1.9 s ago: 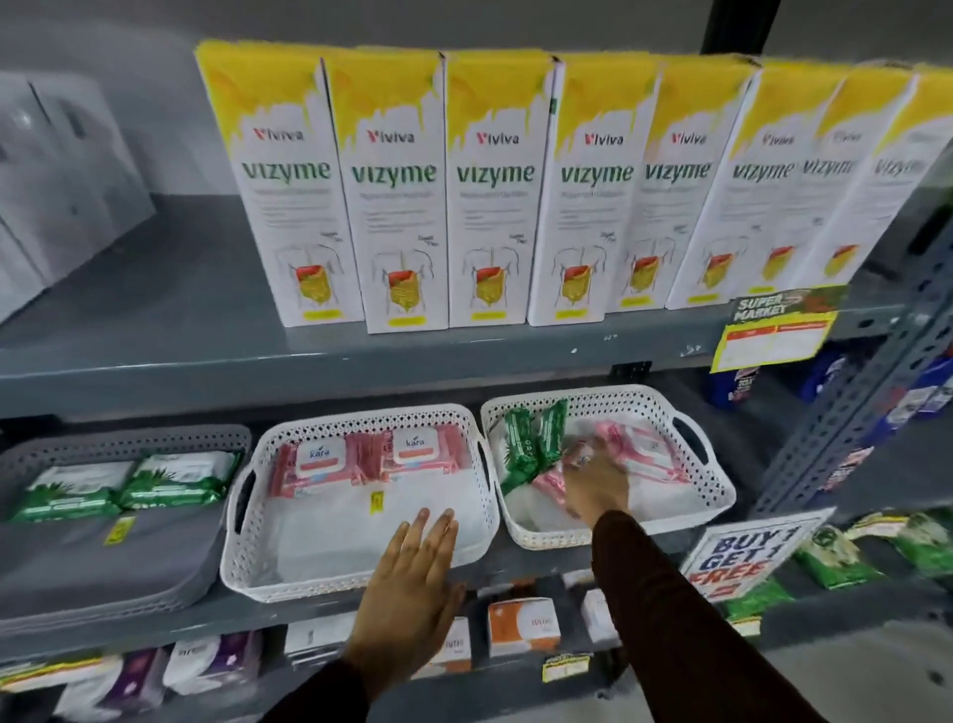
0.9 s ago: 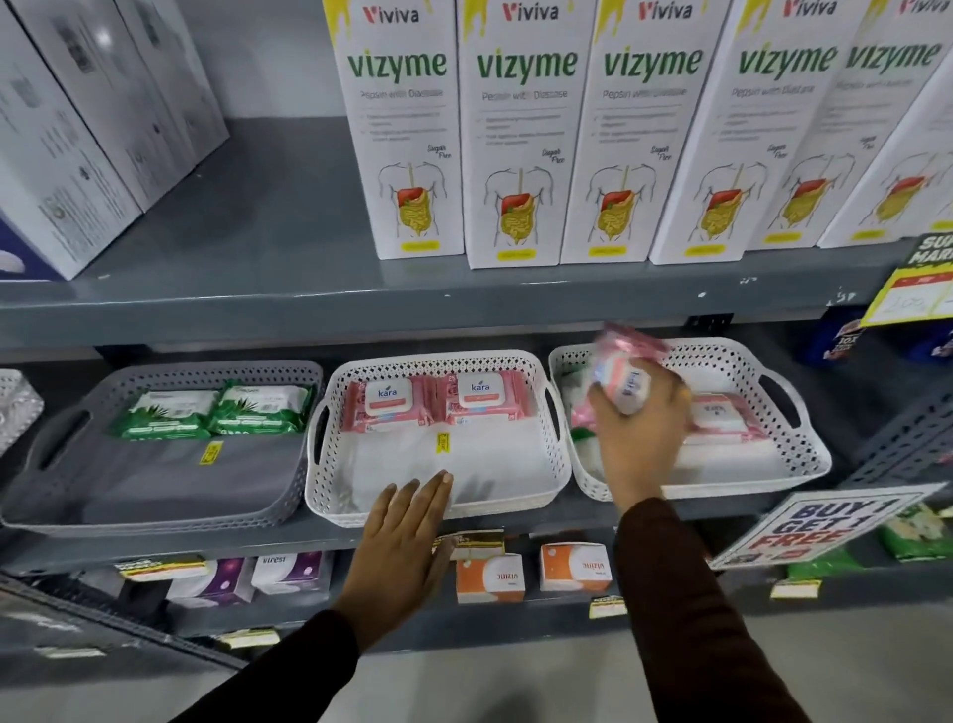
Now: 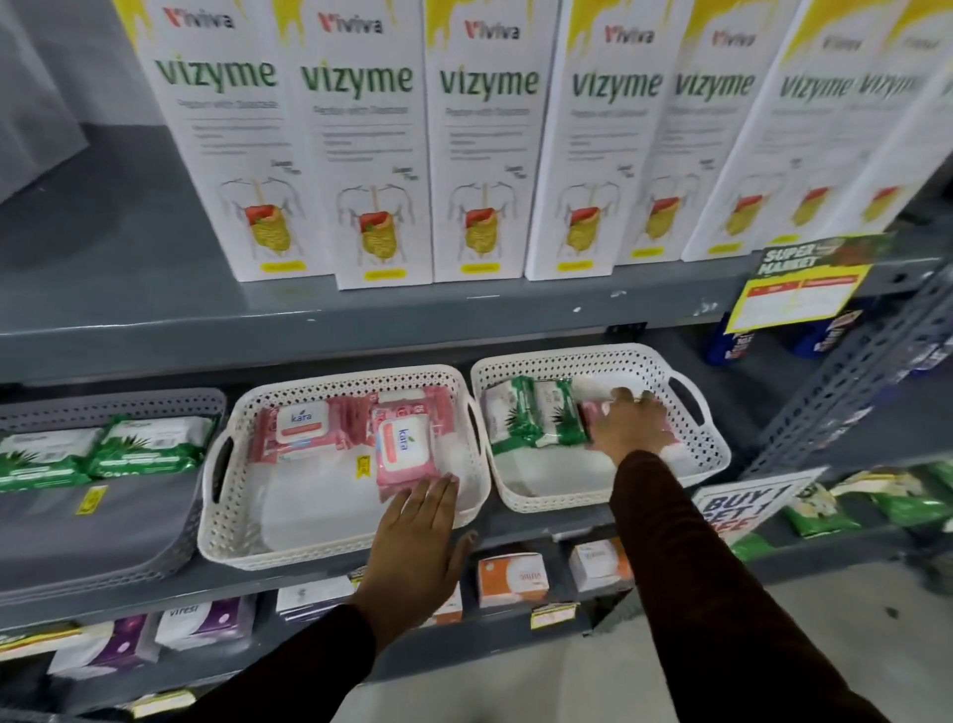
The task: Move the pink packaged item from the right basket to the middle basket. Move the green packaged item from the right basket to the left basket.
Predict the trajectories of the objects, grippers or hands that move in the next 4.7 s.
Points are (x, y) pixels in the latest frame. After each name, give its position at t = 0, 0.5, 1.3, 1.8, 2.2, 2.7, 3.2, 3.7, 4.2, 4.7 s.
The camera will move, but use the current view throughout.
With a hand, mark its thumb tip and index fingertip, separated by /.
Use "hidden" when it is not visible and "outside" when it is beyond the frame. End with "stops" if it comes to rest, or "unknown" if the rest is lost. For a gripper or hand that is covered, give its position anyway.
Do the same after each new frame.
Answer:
pink Kara wipes pack: (622, 422) (624, 436) (299, 450) (308, 459) stops
green wipes pack: (509, 413) (509, 413) (509, 413) (501, 400) (509, 413) (466, 361) (131, 461) (144, 480) stops
green wipes pack: (557, 411) (557, 411) (557, 411) (557, 411) (557, 411) (557, 411) (557, 411) (557, 411) (538, 399) (542, 386)
left hand: (472, 528)/(450, 490) (505, 518)/(484, 473) (266, 561)/(275, 527) (359, 551)/(357, 526) (407, 542)/(400, 507) (251, 565)/(214, 504) (51, 591)/(46, 558) (116, 585)/(98, 532) (365, 540)/(342, 482) (321, 553)/(298, 500)
right hand: (593, 409)/(617, 401) (628, 456)/(644, 433) (296, 464)/(312, 425) (491, 408)/(498, 395) (506, 423)/(530, 425) (465, 377)/(482, 372) (136, 480)/(133, 459) (172, 443)/(173, 418) (523, 420)/(556, 406) (531, 417)/(568, 388)

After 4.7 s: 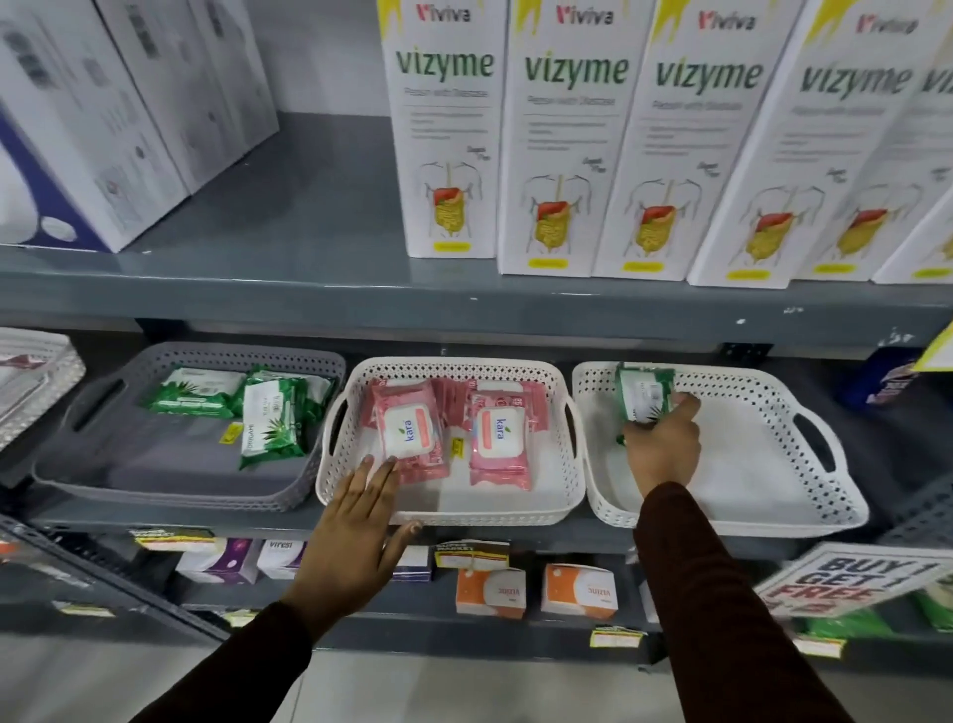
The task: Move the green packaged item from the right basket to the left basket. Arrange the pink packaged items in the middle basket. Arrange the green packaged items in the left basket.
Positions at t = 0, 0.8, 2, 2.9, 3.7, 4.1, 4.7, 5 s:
pink Kara wipes pack: (500, 438) (500, 438) (484, 432) (482, 444) (469, 442) stops
pink Kara wipes pack: (410, 431) (410, 431) (406, 427) (415, 448) (425, 450) stops
green wipes pack: (271, 419) (271, 419) (271, 419) (271, 419) (271, 423) (266, 445) (247, 459) (246, 447)
green wipes pack: (645, 398) (190, 393) (165, 412) (165, 412) (156, 412) (150, 443) (142, 442) (131, 435)
left hand: (414, 519)/(396, 467) (138, 517)/(143, 484) (421, 416)/(353, 403) (392, 449)/(423, 407) (154, 411)/(154, 395) (132, 447)/(191, 418) (152, 451)/(165, 436) (126, 457)/(192, 409)
right hand: (627, 428)/(672, 405) (205, 438)/(219, 401) (447, 428)/(515, 404) (503, 451)/(481, 415) (280, 439)/(244, 387) (243, 467)/(258, 397) (240, 471)/(231, 428) (234, 465)/(236, 416)

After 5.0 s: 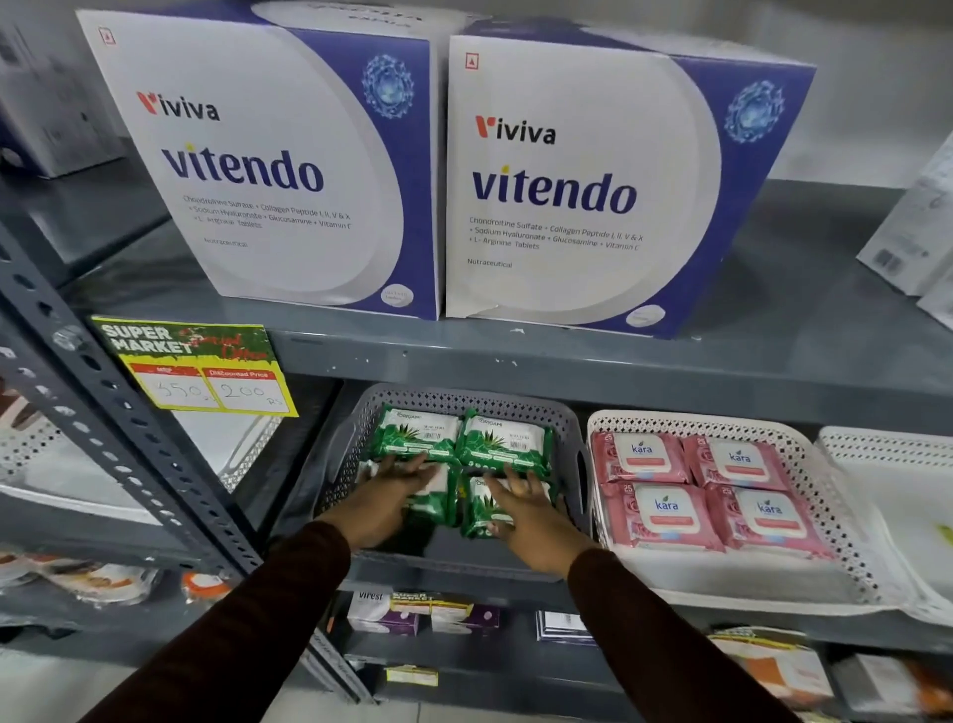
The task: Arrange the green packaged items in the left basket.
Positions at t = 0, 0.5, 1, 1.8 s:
left hand: (377, 508)/(437, 459) (426, 506)/(440, 453) (433, 454)/(427, 417) (688, 472)/(668, 429)
right hand: (498, 525)/(487, 470) (471, 500)/(482, 457) (478, 460)/(486, 425) (748, 466)/(742, 430)

